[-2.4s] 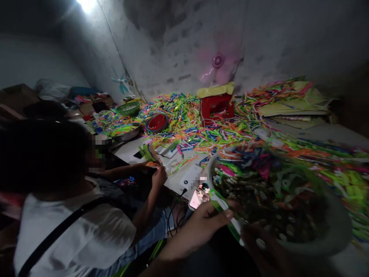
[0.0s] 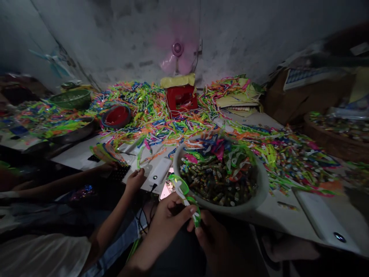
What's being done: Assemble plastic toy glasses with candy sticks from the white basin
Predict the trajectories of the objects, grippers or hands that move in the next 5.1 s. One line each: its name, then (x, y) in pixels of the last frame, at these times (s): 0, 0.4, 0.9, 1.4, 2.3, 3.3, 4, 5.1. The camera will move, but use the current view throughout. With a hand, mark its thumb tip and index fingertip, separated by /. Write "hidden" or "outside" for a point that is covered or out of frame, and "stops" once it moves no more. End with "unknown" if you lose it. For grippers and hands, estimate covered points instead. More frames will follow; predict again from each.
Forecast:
green toy glasses: (186, 197) (179, 193) (160, 186) (148, 182) hidden hidden hidden hidden
pink toy glasses: (191, 159) (191, 159) (191, 159) (191, 159) (187, 169) (192, 197) (177, 184) (185, 190)
left hand: (197, 206)/(193, 208) (187, 196)/(186, 196) (139, 178)/(139, 172) (145, 179)/(148, 177) (178, 157)/(178, 153) (187, 195)/(187, 190) (183, 186)/(181, 178) (191, 195)/(191, 188)
right hand: (198, 225)/(192, 223) (197, 220)/(191, 216) (218, 215)/(214, 211) (216, 217)/(211, 214) (207, 191)/(202, 192) (206, 195)/(206, 190) (204, 208)/(199, 212) (202, 214)/(198, 222)

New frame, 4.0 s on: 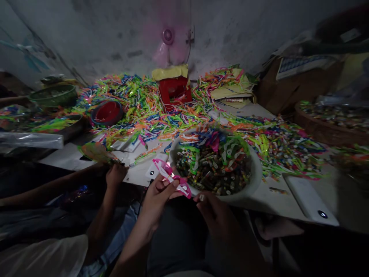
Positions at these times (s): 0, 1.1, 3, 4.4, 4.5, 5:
pink toy glasses: (173, 178) (180, 184) (150, 161) stops
green toy glasses: hidden hidden hidden (195, 188) (207, 192) (190, 181)
candy stick: hidden hidden hidden (228, 185) (232, 185) (223, 198)
left hand: (179, 180)/(177, 172) (188, 188)/(187, 181) (133, 156)/(132, 154) (202, 191)/(205, 181) (206, 204)/(208, 200) (194, 187)/(193, 184)
right hand: (201, 200)/(196, 203) (199, 205)/(196, 212) (218, 190)/(215, 189) (222, 186)/(222, 187) (222, 187)/(220, 181) (214, 195)/(215, 204)

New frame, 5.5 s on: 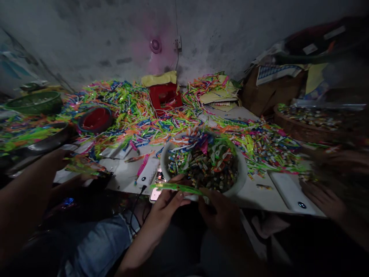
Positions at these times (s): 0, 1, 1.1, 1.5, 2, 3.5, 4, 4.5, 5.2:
green toy glasses: (179, 190) (178, 191) (176, 190) (168, 188) (173, 191) (172, 193) (123, 152) (137, 154) hidden
candy stick: (209, 202) (205, 210) (200, 213) (200, 204) hidden hidden hidden hidden hidden
left hand: (182, 191)/(183, 178) (180, 192)/(183, 183) (180, 191)/(183, 186) (172, 185)/(172, 176) (174, 185)/(173, 176) (181, 196)/(180, 176) (118, 157)/(122, 156) (141, 158)/(142, 156) (177, 152)/(182, 145)
right hand: (201, 198)/(198, 191) (192, 208)/(193, 216) (188, 211)/(186, 219) (198, 206)/(192, 208) (188, 215)/(186, 214) unknown

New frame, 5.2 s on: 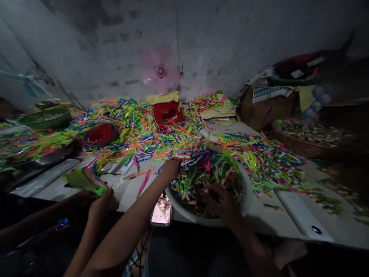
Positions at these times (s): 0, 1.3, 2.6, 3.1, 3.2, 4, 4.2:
blue toy glasses: (183, 156) (179, 183) (199, 223) (182, 198) (182, 199) (183, 201) (181, 203)
left hand: (179, 168)/(184, 162) (178, 181)/(173, 178) (202, 233)/(199, 231) (191, 202)/(186, 197) (192, 203)/(186, 197) (194, 206)/(188, 203) (192, 208)/(186, 208)

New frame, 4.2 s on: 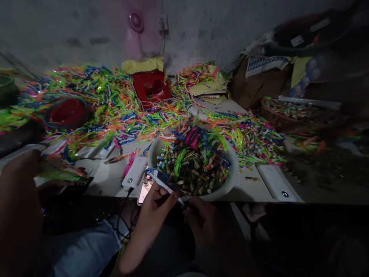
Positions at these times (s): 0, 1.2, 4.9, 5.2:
blue toy glasses: (165, 187) (104, 179) hidden hidden
left hand: (179, 190)/(172, 191) (176, 167)/(185, 161) (191, 168)/(188, 160) (189, 163)/(185, 155)
right hand: (185, 209)/(183, 214) (203, 171)/(203, 159) (206, 179)/(202, 179) (199, 182)/(201, 179)

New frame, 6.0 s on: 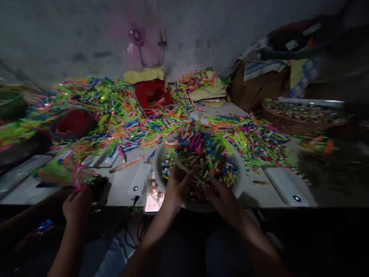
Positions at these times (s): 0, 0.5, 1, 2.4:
light green toy glasses: (190, 173) (133, 158) (109, 193) (109, 193)
left hand: (195, 171)/(190, 162) (140, 159)/(142, 156) (138, 172)/(135, 162) (181, 189)/(186, 177)
right hand: (203, 185)/(200, 186) (197, 193)/(194, 185) (198, 192)/(195, 187) (208, 171)/(203, 170)

